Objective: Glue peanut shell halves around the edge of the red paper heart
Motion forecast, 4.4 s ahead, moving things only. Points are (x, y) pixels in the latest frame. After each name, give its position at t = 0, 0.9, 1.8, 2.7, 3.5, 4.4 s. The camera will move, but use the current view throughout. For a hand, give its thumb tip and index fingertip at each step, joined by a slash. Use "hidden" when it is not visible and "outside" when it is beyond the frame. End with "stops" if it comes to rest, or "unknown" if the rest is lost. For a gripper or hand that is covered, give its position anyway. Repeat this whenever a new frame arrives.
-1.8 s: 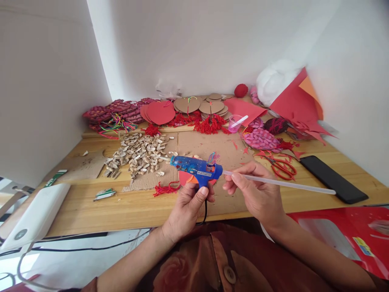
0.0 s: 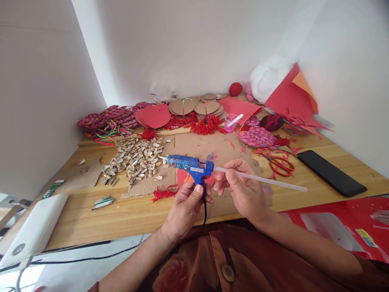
long translucent glue stick: (260, 178) (269, 185) (272, 184) (267, 193) (267, 202) (284, 204)
left hand: (202, 185)/(206, 182) (201, 184)/(209, 183) (202, 184)/(210, 180) (196, 181)/(207, 185) stops
right hand: (227, 170)/(226, 171) (221, 172)/(225, 170) (222, 175)/(227, 172) (217, 173)/(219, 171) (215, 173)/(212, 169) (218, 173)/(216, 171)

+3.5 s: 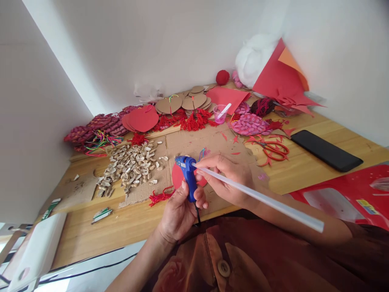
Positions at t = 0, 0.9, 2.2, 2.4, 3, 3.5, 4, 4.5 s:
long translucent glue stick: (257, 195) (272, 195) (252, 176) (247, 175) (252, 173) (246, 170) (240, 168) (244, 171)
left hand: (187, 181)/(199, 184) (186, 181)/(197, 184) (193, 188)/(199, 190) (194, 188)/(201, 190) (194, 188)/(200, 190) (196, 186)/(202, 183) (194, 184)/(200, 178) (199, 184)/(204, 181)
right hand: (203, 172)/(198, 168) (205, 171)/(202, 170) (215, 172)/(215, 171) (213, 172)/(214, 173) (216, 172)/(216, 172) (215, 170)/(216, 169) stops

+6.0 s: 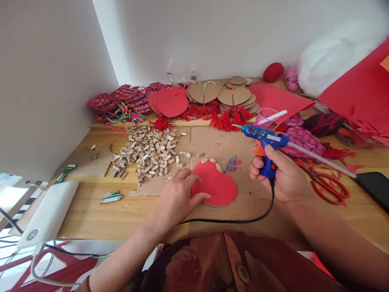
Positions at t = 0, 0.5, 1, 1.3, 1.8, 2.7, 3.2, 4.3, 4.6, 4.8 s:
blue hot glue gun: (267, 141) (252, 148) (282, 135) (259, 146) (252, 149) stops
long translucent glue stick: (321, 160) (289, 157) (312, 149) (301, 153) (295, 153) (298, 156) stops
peanut shell half: (187, 154) (187, 154) (187, 154) (188, 154) (194, 161) (195, 162) (210, 159) stops
left hand: (207, 195)/(201, 188) (214, 209)/(224, 201) unknown
right hand: (264, 146)/(259, 152) (251, 155)/(246, 160) (277, 140)/(267, 146) (255, 152)/(255, 160) (249, 154)/(251, 165) (248, 155)/(250, 164) stops

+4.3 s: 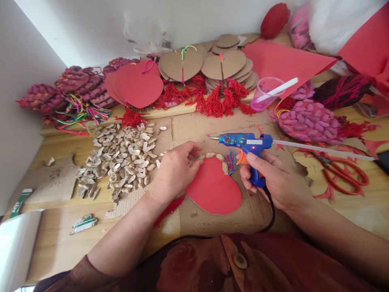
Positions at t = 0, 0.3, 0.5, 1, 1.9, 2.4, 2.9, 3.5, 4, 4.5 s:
long translucent glue stick: (323, 150) (324, 149) (323, 150) (312, 150) (280, 144) (282, 144) (283, 145) (288, 145) (293, 145) (298, 145)
peanut shell half: (201, 158) (201, 158) (201, 158) (194, 157) (184, 161) stops
left hand: (199, 161)/(201, 152) (194, 157)/(198, 150) (193, 155)/(199, 152) (192, 158)/(196, 154) (126, 148)/(134, 148) (141, 148)/(142, 149) (143, 146)/(145, 145) (155, 143)/(158, 139) (155, 138)/(162, 133) (158, 146)/(160, 142)
right hand: (245, 154)/(246, 162) (245, 154)/(246, 163) (245, 154)/(246, 163) (243, 156)/(246, 163) (237, 156)/(247, 167) (236, 157)/(247, 166) (235, 156)/(244, 163) (238, 156)/(243, 164) (241, 157)/(244, 163) (242, 156)/(245, 166)

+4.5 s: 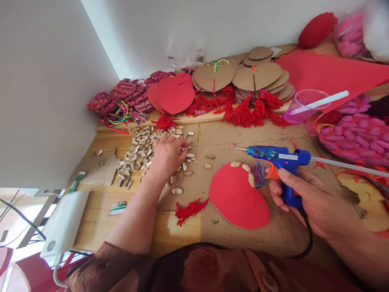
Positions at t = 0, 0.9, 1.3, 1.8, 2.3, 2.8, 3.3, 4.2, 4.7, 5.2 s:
blue hot glue gun: (283, 159) (283, 160) (280, 161) (276, 161) (274, 162) (275, 163) (276, 162) (328, 158) (331, 187) (310, 197)
long translucent glue stick: (351, 166) (388, 174) (384, 172) (381, 174) (378, 172) (380, 173) (382, 173) outside outside outside
peanut shell half: (186, 148) (226, 166) (228, 166) (229, 169) (228, 169) (228, 169) (227, 170) (226, 167) (225, 159) (230, 167)
left hand: (185, 149)/(188, 146) (223, 168)/(226, 166) (226, 168)/(227, 167) (226, 170)/(228, 170) (226, 169)/(228, 170) (225, 166)/(224, 166) (219, 161)/(223, 160) (224, 166)/(223, 167) (228, 158)/(226, 157) (232, 166)/(228, 170)
right hand: (275, 170)/(277, 181) (277, 169)/(277, 179) (272, 171)/(269, 178) (269, 171)/(262, 173) (268, 171)/(262, 174) (268, 172)/(261, 174) (271, 171)/(263, 173) (300, 170)/(291, 168) (300, 202)/(294, 198) (284, 206)/(292, 216)

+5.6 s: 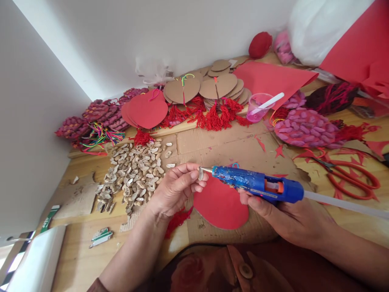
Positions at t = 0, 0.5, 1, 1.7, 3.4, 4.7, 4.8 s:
blue hot glue gun: (258, 183) (258, 182) (258, 182) (257, 181) (252, 188) stops
long translucent glue stick: (347, 205) (344, 201) (344, 200) (344, 198) (331, 201) (326, 204) (326, 204)
peanut shell half: (201, 174) (201, 174) (201, 175) (201, 174) (194, 170) stops
left hand: (202, 172)/(203, 171) (202, 173)/(201, 171) (202, 174)/(201, 172) (201, 174)/(202, 173) (195, 168)/(195, 174) stops
right hand: (245, 198)/(243, 204) (246, 198)/(240, 199) (246, 197)/(241, 200) (247, 197)/(245, 202) (244, 202)/(239, 203) (241, 200)/(249, 211) (240, 200)/(249, 211)

